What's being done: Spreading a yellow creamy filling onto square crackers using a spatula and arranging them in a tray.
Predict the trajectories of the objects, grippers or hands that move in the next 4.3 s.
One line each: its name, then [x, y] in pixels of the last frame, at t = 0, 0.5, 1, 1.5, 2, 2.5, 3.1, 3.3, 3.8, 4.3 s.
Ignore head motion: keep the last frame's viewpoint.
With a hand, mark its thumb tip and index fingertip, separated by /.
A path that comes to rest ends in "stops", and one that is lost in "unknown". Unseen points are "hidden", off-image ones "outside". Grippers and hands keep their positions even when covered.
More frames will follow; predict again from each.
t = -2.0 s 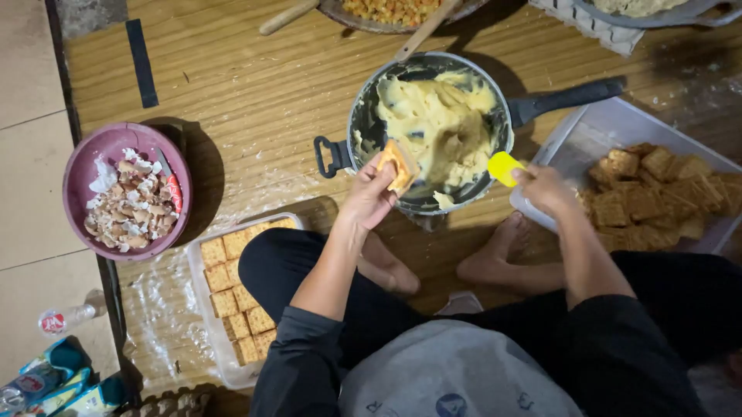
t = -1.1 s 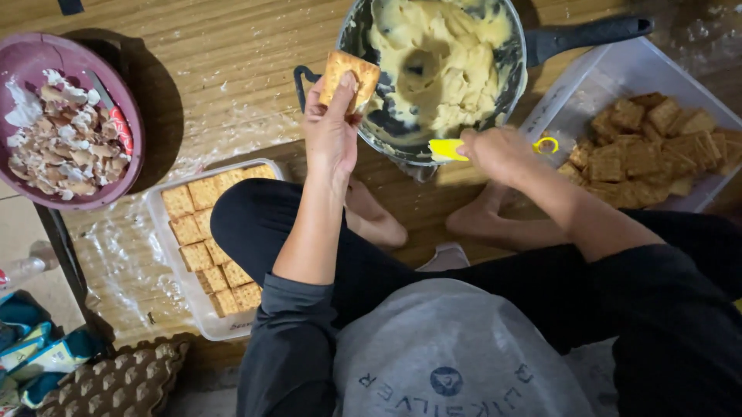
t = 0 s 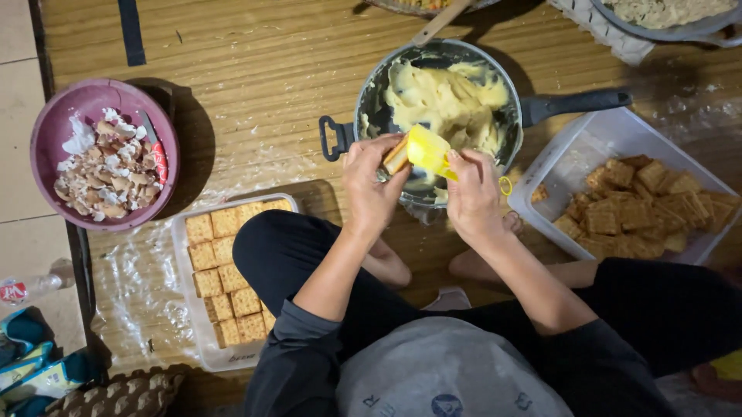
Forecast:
yellow spatula: [443, 160] [444, 179] [443, 171] [467, 156] [466, 154] [490, 150] [541, 161] [480, 146] [494, 173] [494, 169]
cream-filled cracker sandwich: [397, 155] [396, 151] [403, 139] [409, 153] [409, 153] [421, 160] [405, 147] [414, 146] [372, 140] [131, 225]
left hand: [415, 159]/[403, 140] [409, 154]/[396, 140] [412, 154]/[404, 141] [416, 159]/[410, 146] [418, 157]/[406, 144] [433, 170]/[414, 151] [417, 157]/[395, 141] [423, 155]/[403, 140] [360, 139]/[369, 146] [112, 248]/[122, 237]
right hand: [447, 173]/[449, 154] [456, 178]/[450, 170] [439, 178]/[462, 180] [466, 160]/[483, 164] [466, 157]/[473, 168] [488, 151]/[501, 161] [542, 161]/[559, 174] [482, 155]/[479, 170] [494, 174]/[494, 176] [496, 175]/[489, 167]

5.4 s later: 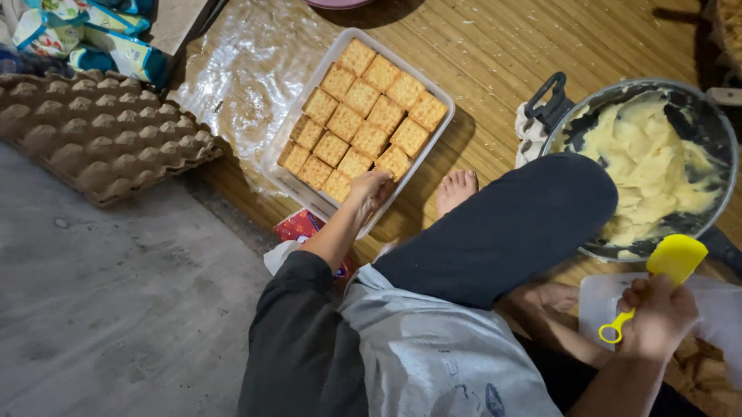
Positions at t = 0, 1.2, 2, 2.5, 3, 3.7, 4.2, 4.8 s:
yellow spatula: [663, 276] outside outside outside outside outside outside outside
small stack of square crackers: hidden hidden hidden [731, 365] [741, 240] [723, 164] stops
left hand: [386, 174]/[387, 175] outside [732, 378]/outside outside outside [716, 183]/outside [722, 197]/outside outside
right hand: [661, 280]/[653, 273] outside outside unknown

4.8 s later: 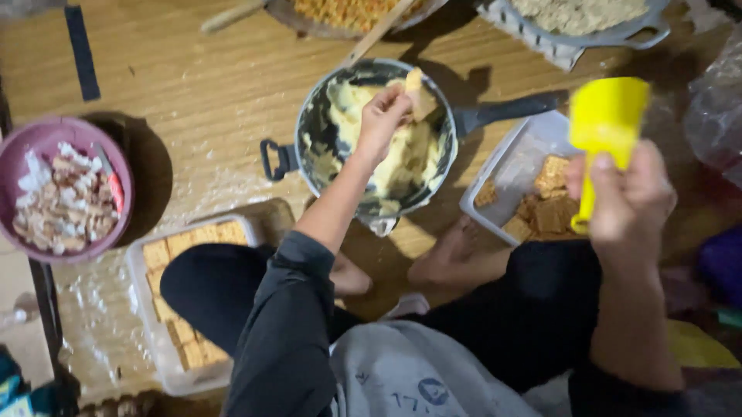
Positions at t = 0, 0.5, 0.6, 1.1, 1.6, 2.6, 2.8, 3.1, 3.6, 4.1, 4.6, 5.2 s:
yellow spatula: [603, 145] [427, 165] [421, 168] [393, 184] [357, 186] [347, 203] [363, 199] [359, 180] [340, 191] [348, 189] stops
square cracker spread with cream: [413, 93] [257, 195] [238, 201] [242, 191] [256, 188] [312, 196] [312, 196] [301, 186] [303, 192] [273, 184] [284, 183] [290, 186]
square cracker: [423, 104] [423, 104] [423, 104] [423, 104] [423, 104] [423, 104] [423, 104] [423, 104] [423, 104] [423, 104] [412, 96] [329, 180]
left hand: [407, 103]/[397, 87] [273, 202]/[263, 191] [252, 205]/[237, 197] [236, 198]/[236, 188] [246, 197]/[248, 187] [290, 202]/[303, 188] [285, 200]/[298, 187] [277, 193]/[290, 180] [280, 197]/[293, 186] [248, 193]/[261, 177] [256, 193]/[267, 180] [250, 183]/[275, 183]
right hand: [594, 162]/[590, 147] [439, 163]/[443, 158] [434, 167]/[437, 160] [395, 182]/[404, 180] [352, 177]/[353, 182] [360, 207]/[350, 194] [379, 202]/[373, 192] [385, 194]/[377, 179] [352, 194]/[347, 182] [406, 160]/[401, 151] [421, 104]/[422, 100] [341, 176]/[340, 167]

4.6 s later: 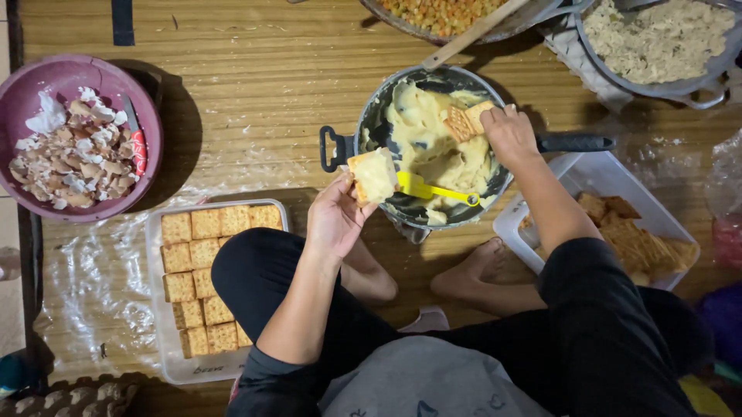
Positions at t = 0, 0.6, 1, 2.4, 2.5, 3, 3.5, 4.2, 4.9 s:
yellow spatula: [429, 189] [429, 189] [429, 189] [429, 189] [429, 189] [429, 189] [420, 188] [460, 183] [445, 202]
square cracker spread with cream: [373, 176] [389, 181] [385, 182] [400, 199] [401, 199] [385, 191] [375, 188] [395, 188] [402, 197]
square cracker: [481, 116] [430, 184] [407, 191] [403, 204] [405, 204] [387, 197] [377, 193] [399, 192] [408, 202]
left hand: [343, 181]/[356, 170] [347, 170]/[372, 175] [390, 190]/[390, 177] [403, 205]/[393, 189] [403, 205]/[392, 189] [397, 195]/[385, 182] [380, 187]/[373, 184] [409, 196]/[391, 175] [413, 201]/[406, 183]
right hand: [489, 125]/[490, 121] [450, 180]/[447, 171] [422, 189]/[425, 180] [407, 215]/[417, 196] [408, 214]/[419, 197] [440, 185]/[445, 178] [430, 188]/[431, 193] [469, 198]/[461, 188] [445, 207]/[460, 212]

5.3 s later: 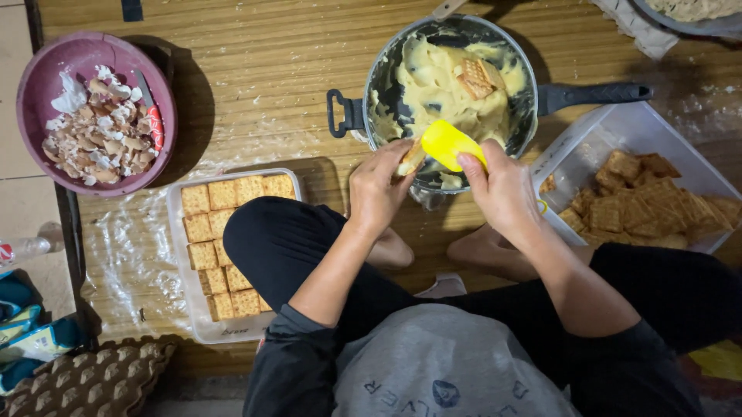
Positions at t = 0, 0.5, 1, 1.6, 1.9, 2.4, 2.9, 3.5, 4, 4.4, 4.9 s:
yellow spatula: [464, 153] [470, 149] [457, 156] [455, 163] [480, 150] [522, 173] [460, 166] [515, 158] [515, 149] [458, 161] [462, 160]
right hand: [461, 159]/[476, 165] [465, 154]/[478, 163] [452, 160]/[469, 169] [454, 169]/[470, 175] [479, 156]/[492, 161] [530, 174]/[537, 182] [462, 170]/[475, 173] [517, 161]/[522, 165] [516, 153]/[529, 158] [456, 164]/[470, 170] [461, 164]/[474, 168]

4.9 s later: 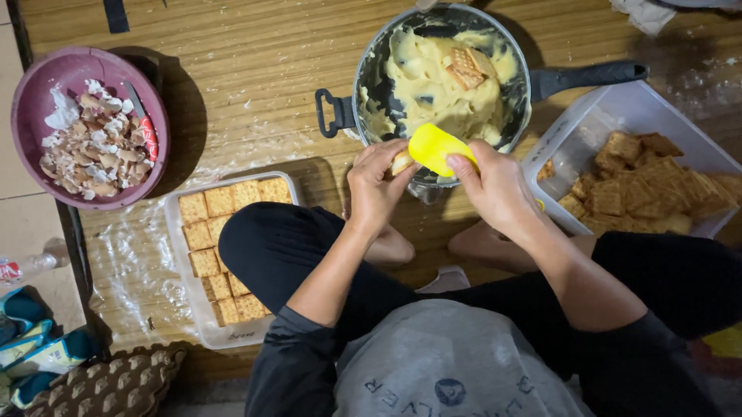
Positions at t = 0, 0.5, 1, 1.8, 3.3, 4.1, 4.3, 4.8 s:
yellow spatula: [451, 156] [515, 150] [536, 151] [441, 164] [443, 164] [556, 159] [510, 141] [439, 157]
left hand: [419, 166]/[409, 145] [415, 159]/[403, 139] [416, 166]/[400, 151] [416, 169]/[405, 152] [414, 167]/[401, 153] [405, 167]/[385, 140] [411, 164]/[397, 143] [411, 164]/[399, 146]
right hand: [449, 161]/[464, 164] [517, 151]/[523, 154] [538, 156]/[551, 156] [444, 169]/[463, 173] [445, 169]/[465, 162] [551, 157]/[565, 165] [510, 144]/[524, 148] [437, 161]/[459, 163]

